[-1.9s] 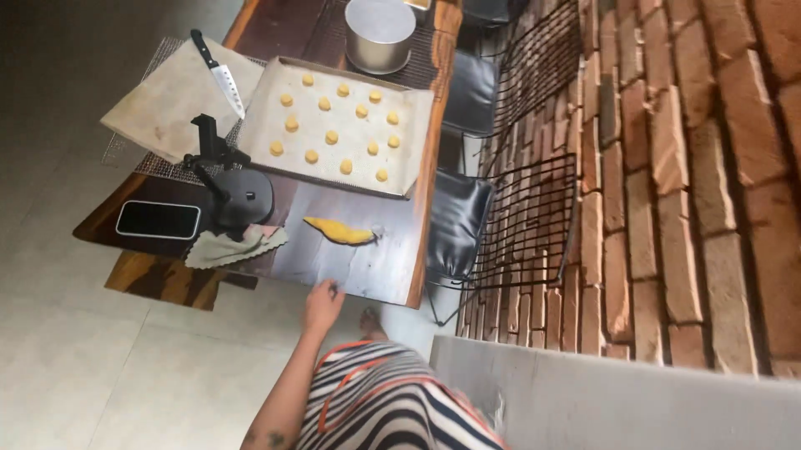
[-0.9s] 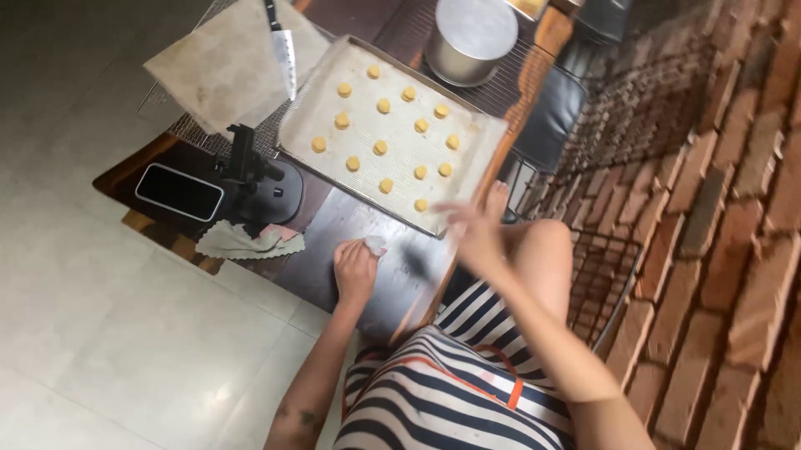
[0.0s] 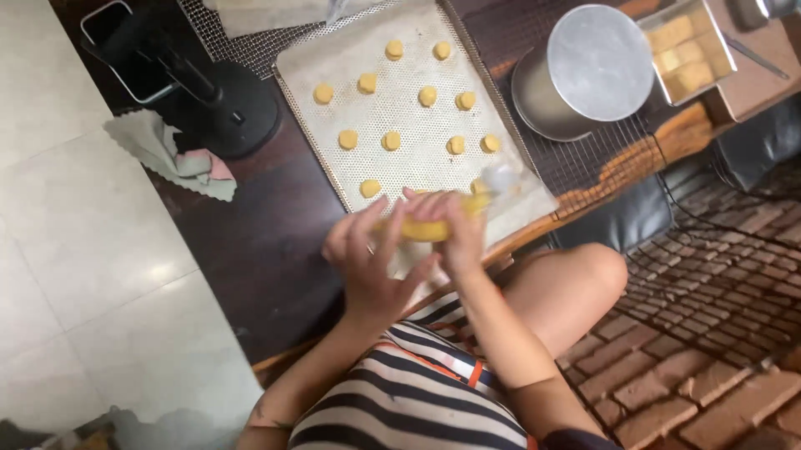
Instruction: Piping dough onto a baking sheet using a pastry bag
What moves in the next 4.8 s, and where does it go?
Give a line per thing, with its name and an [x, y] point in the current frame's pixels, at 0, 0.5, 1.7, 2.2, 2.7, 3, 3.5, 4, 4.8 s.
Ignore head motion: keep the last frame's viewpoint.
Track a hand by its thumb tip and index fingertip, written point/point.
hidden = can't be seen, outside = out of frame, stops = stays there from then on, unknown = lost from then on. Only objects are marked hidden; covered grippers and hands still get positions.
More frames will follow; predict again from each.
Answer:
yellow-filled pastry bag: [441, 220] [457, 204] [445, 199] [445, 200] [440, 196] stops
left hand: [439, 255]/[406, 209] [426, 250]/[413, 235] [371, 212]/[370, 205] [398, 232]/[394, 229] [407, 236]/[400, 238] [406, 234]/[401, 236] [381, 218]/[380, 212] [391, 225]/[387, 221] [398, 235]/[395, 233]
right hand: [451, 201]/[442, 221] [486, 178]/[477, 205] [447, 181]/[444, 205] [454, 178]/[450, 201] [444, 179]/[443, 201] [442, 176]/[441, 198] [441, 177]/[441, 199] [440, 177]/[439, 201] [438, 181]/[436, 204]

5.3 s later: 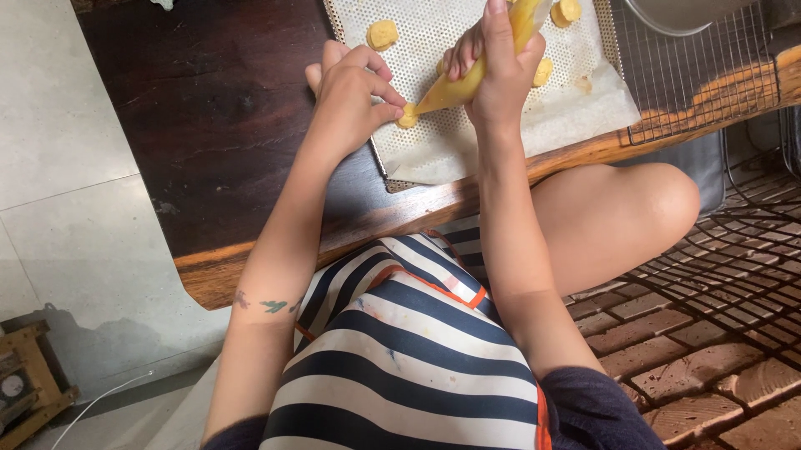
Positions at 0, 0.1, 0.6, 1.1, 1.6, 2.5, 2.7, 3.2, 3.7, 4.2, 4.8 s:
yellow-filled pastry bag: [479, 63] [479, 62] [468, 66] [476, 62] [480, 68] [462, 68] [465, 66] [480, 70] [481, 76] [461, 82] [459, 76]
left hand: [409, 111]/[406, 105] [409, 111]/[405, 104] [398, 103]/[397, 94] [396, 101]/[395, 89] [394, 100]/[393, 88] [391, 100]/[389, 86] [391, 100]/[389, 86] [389, 99]/[389, 84] stops
right hand: [496, 1]/[482, 58] [493, 1]/[481, 58] [484, 3]/[471, 59] [493, 1]/[479, 57] [494, 8]/[480, 63] [467, 14]/[450, 70] [474, 11]/[455, 69] [494, 10]/[476, 66] [485, 26]/[471, 81] [442, 42]/[442, 88] [444, 33]/[437, 82]

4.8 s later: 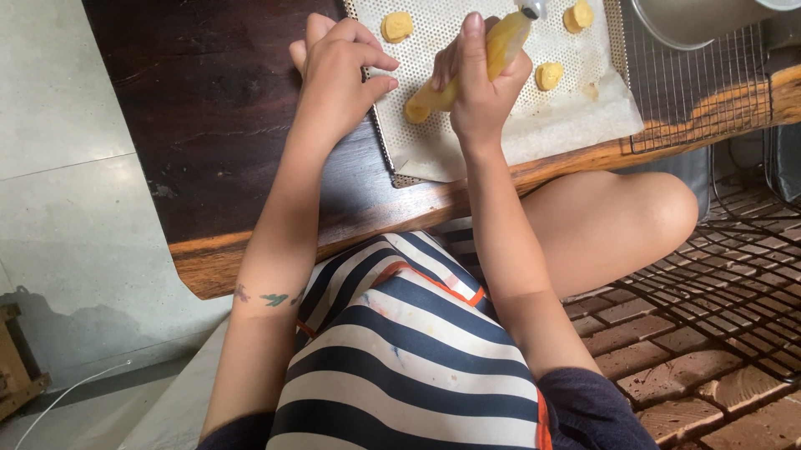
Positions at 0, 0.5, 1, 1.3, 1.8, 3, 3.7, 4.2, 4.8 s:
yellow-filled pastry bag: [482, 65] [502, 66] [499, 67] [510, 71] [613, 89] [686, 120] [686, 114] stops
left hand: [399, 87]/[398, 68] [399, 84]/[399, 68] [398, 83]/[397, 69] [398, 81]/[397, 68] [385, 74]/[386, 62] [496, 143]/[505, 100] [496, 140]/[512, 85] [506, 166]/[504, 102] [512, 148]/[501, 92]
right hand: [471, 18]/[457, 70] [513, 11]/[491, 60] [510, 10]/[484, 66] [549, 13]/[517, 58] [658, 49]/[610, 79] [770, 104]/[708, 127] [763, 98]/[702, 119] stops

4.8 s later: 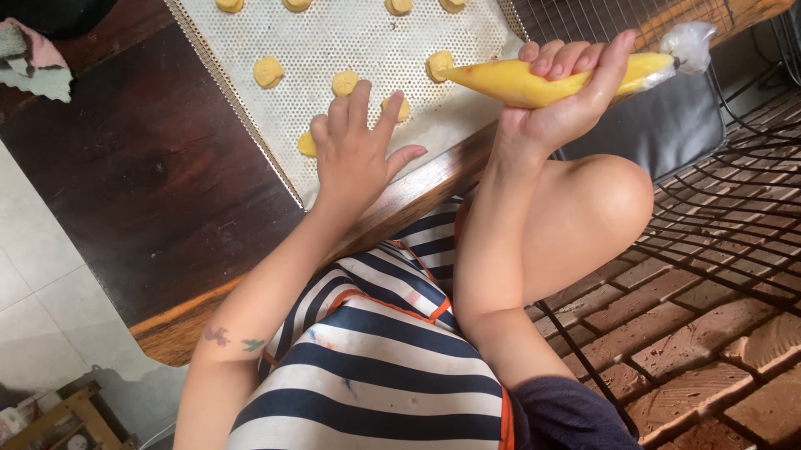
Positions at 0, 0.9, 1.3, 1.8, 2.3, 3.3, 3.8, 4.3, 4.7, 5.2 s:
yellow-filled pastry bag: [561, 80] [555, 80] [552, 79] [553, 79] [553, 79] [478, 58] [475, 60] [480, 58] [470, 60] [479, 58]
left hand: [426, 149]/[395, 97] [413, 145]/[378, 100] [416, 150]/[381, 107] [427, 173]/[388, 116] [433, 179]/[402, 114] [197, 168]/[177, 110] [205, 165]/[199, 110] stops
right hand: [633, 40]/[582, 78] [625, 38]/[574, 76] [622, 38]/[572, 76] [622, 39]/[572, 77] [622, 39]/[572, 78] [494, 3]/[475, 54] [485, 7]/[466, 54] [489, 3]/[470, 51] [478, 8]/[460, 59] [486, 3]/[471, 53]

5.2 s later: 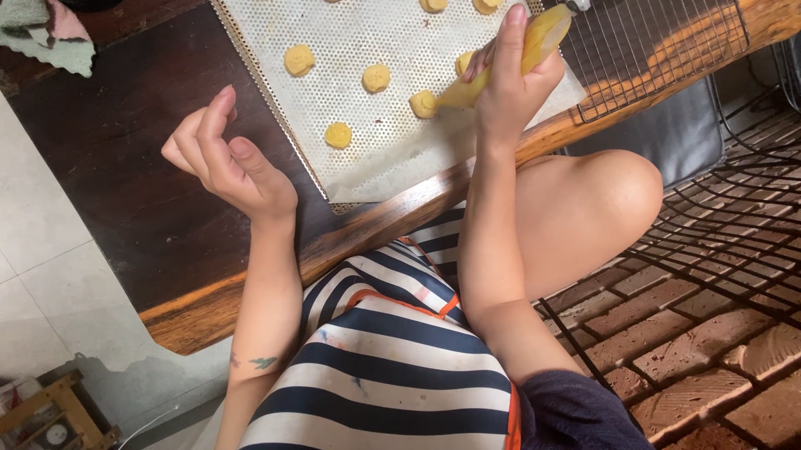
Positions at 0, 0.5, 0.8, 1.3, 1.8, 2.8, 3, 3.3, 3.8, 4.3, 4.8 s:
yellow-filled pastry bag: [506, 63] [497, 65] [491, 65] [498, 63] [504, 62] [487, 68] [485, 68] [495, 69] [504, 63] [493, 61] [485, 68]
right hand: [518, 10]/[498, 58] [512, 14]/[488, 58] [503, 13]/[480, 64] [503, 11]/[486, 66] [518, 13]/[494, 61] [491, 18]/[469, 70] [488, 19]/[468, 73] [496, 16]/[482, 70] [515, 12]/[496, 64] [502, 12]/[481, 62] [487, 18]/[470, 70]

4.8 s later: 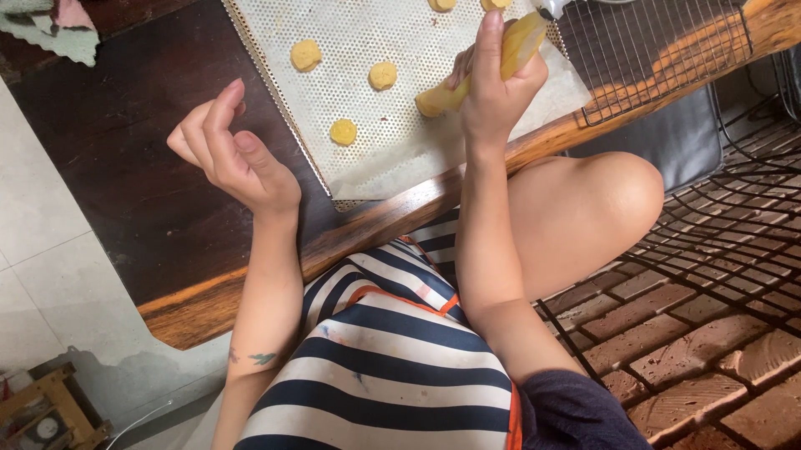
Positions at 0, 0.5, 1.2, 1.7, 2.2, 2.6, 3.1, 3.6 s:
yellow-filled pastry bag: [491, 66] [497, 68] [533, 77] [400, 141] [378, 209] [363, 213] [369, 183] [332, 223]
left hand: [237, 143]/[240, 87] [235, 142]/[237, 87] [291, 145]/[299, 91] [419, 159]/[397, 127] [374, 181]/[389, 179] [355, 154]/[323, 193] [325, 129]/[308, 178] [320, 191]/[295, 189]
right hand: [493, 15]/[475, 68] [496, 19]/[483, 67] [538, 32]/[519, 72] [397, 164]/[393, 153] [373, 202]/[368, 188] [390, 211]/[380, 219] [390, 205]/[379, 216] [387, 236]/[364, 238]

